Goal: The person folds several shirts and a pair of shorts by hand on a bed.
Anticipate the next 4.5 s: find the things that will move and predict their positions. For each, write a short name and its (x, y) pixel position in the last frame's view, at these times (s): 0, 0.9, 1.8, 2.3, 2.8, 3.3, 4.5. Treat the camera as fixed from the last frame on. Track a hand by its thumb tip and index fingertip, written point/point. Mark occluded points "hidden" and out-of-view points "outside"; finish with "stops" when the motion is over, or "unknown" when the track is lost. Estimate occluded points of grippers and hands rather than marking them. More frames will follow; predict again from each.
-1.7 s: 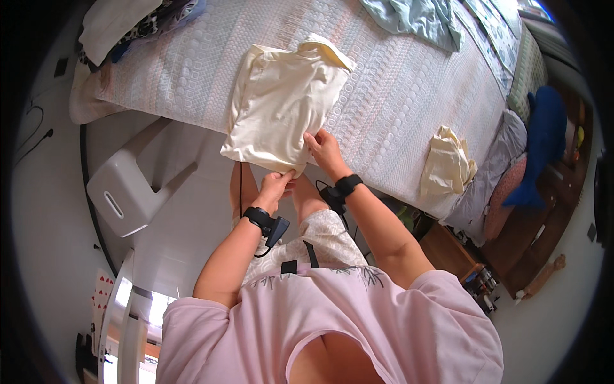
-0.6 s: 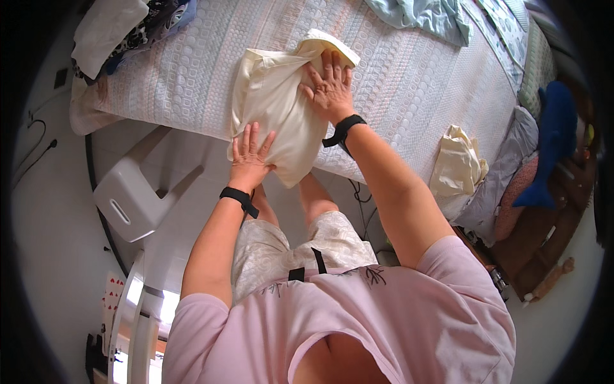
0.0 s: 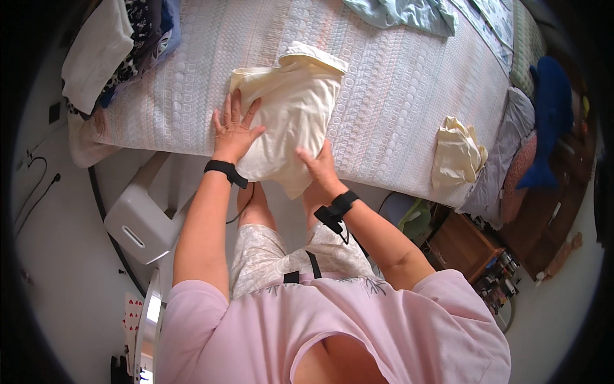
cream shirt: (288, 115) (320, 96) (324, 104) (328, 108) (327, 110) (321, 113) (315, 106)
left hand: (262, 129)/(259, 100) (264, 127)/(267, 116) (291, 37)/(294, 30) (330, 55)/(338, 47) (346, 47)/(344, 41) (335, 105)/(357, 79) (304, 123)/(278, 110)
right hand: (298, 151)/(312, 134) (314, 172)/(301, 148) (351, 144)/(358, 142) (356, 144)/(366, 139) (361, 145)/(369, 138) (325, 150)/(346, 130) (345, 135)/(359, 123)

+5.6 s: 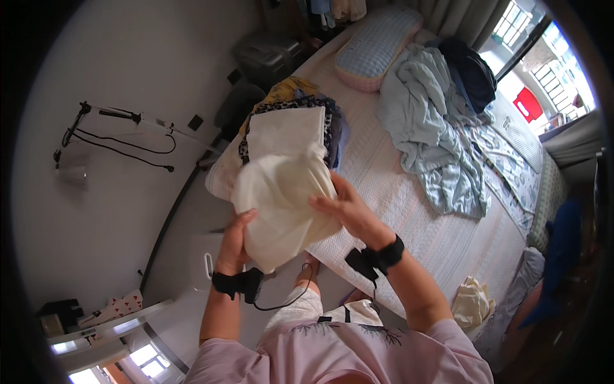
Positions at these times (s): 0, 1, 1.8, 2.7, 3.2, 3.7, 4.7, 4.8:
cream shirt: (285, 206) (284, 135) stops
left hand: (255, 213)/(258, 196) (290, 150)/(294, 151) (316, 153)/(314, 136) (279, 150)/(275, 135) (278, 183)/(280, 164) (321, 239)/(331, 217) (346, 260)/(359, 237) (367, 263)/(383, 240)
right hand: (312, 199)/(310, 174) (355, 265)/(358, 260) (349, 290)/(352, 286) (358, 287)/(361, 283) (428, 319)/(435, 317) (461, 304)/(467, 304) (440, 290)/(444, 284) (428, 299)/(431, 295)

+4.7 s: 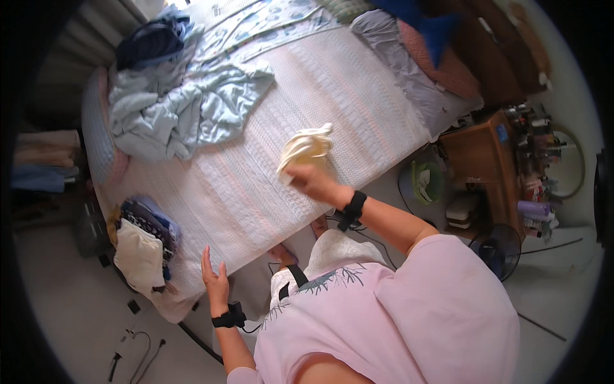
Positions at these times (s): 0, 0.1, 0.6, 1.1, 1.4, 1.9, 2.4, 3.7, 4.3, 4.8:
cream shorts: (307, 152) (291, 169) (259, 265) (242, 226) (203, 232) (204, 264) (202, 256) (198, 224) (203, 241) (199, 235)
left hand: (223, 268)/(206, 250) (220, 259)/(203, 239) (245, 264)/(246, 246) (204, 239)/(201, 236) (164, 236)/(154, 243) (196, 236)/(179, 239) (158, 251)/(154, 261) (170, 253)/(167, 248) (165, 250)/(151, 242) (165, 260)/(150, 248)
right hand: (290, 183)/(285, 177) (275, 215)/(270, 211) (240, 252)/(245, 246) (290, 176)/(292, 173) (274, 170)/(282, 164) (246, 218)/(226, 212) (236, 172)/(259, 157) (250, 147)/(256, 138) (255, 177)/(265, 171) (261, 171)/(252, 159)

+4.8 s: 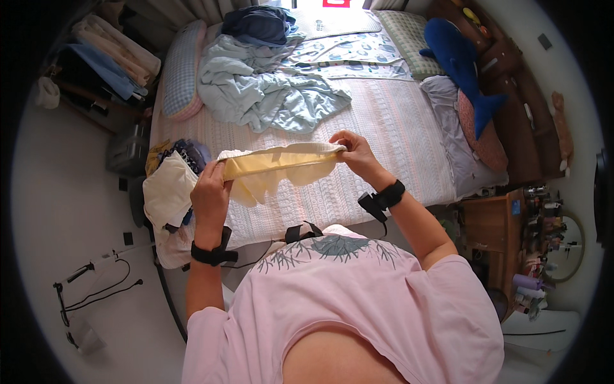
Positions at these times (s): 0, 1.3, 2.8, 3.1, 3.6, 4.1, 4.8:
cream shorts: (280, 168) (297, 174) (284, 190) (283, 176) (301, 187) (293, 193) (304, 207)
left hand: (231, 177)/(226, 161) (244, 186)/(241, 182) (234, 189)/(222, 191) (236, 178)/(230, 180) (283, 176)/(277, 146) (269, 183)/(270, 179) (310, 212)/(317, 200)
right hand: (337, 152)/(335, 140) (356, 136)/(354, 131) (341, 160)/(346, 161) (343, 149)/(347, 152) (292, 175)/(293, 161) (298, 179)/(296, 173) (288, 192)/(284, 190)

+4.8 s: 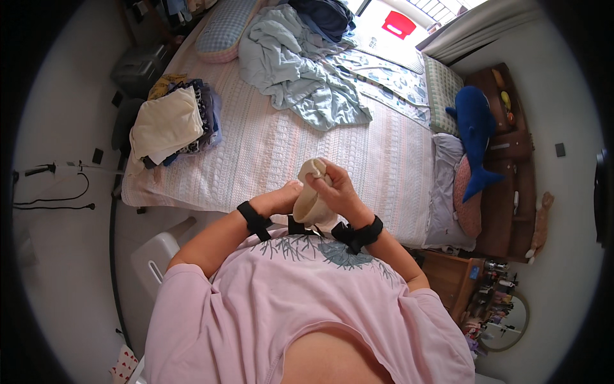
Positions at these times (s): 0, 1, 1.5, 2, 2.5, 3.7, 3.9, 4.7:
cream shorts: (312, 197) (347, 184) (341, 181) (329, 187) (330, 186) (311, 176) (309, 169) (305, 177)
left hand: (309, 204)/(319, 195) (325, 199)/(330, 188) (305, 188)/(309, 183) (293, 198)/(293, 193) (317, 198)/(327, 195) (295, 160)/(300, 151) (271, 137)/(275, 134) (249, 163)/(247, 153)
right hand: (313, 175)/(309, 172) (379, 150)/(370, 144) (370, 154)/(364, 150) (343, 170)/(336, 165) (334, 170)/(332, 169) (336, 173)/(340, 143) (357, 170)/(359, 153) (368, 167)/(372, 163)

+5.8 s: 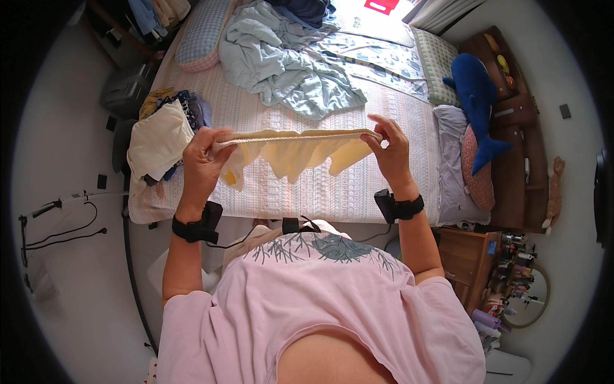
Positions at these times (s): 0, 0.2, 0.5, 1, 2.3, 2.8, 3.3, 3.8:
cream shorts: (293, 154) (293, 153) (302, 151) (288, 188) (283, 188) (278, 191) (283, 193) (304, 162)
left hand: (235, 144)/(233, 136) (229, 145)/(228, 133) (231, 144)/(227, 136) (242, 117)/(240, 108) (293, 156)/(299, 118) (291, 173)/(300, 121) (295, 169)/(303, 123) (280, 181)/(291, 162)
right hand: (366, 135)/(368, 126) (372, 134)/(373, 125) (388, 134)/(383, 134) (348, 169)/(343, 186) (294, 178)/(301, 163) (292, 192)/(295, 171) (298, 182)/(295, 157) (312, 153)/(325, 143)

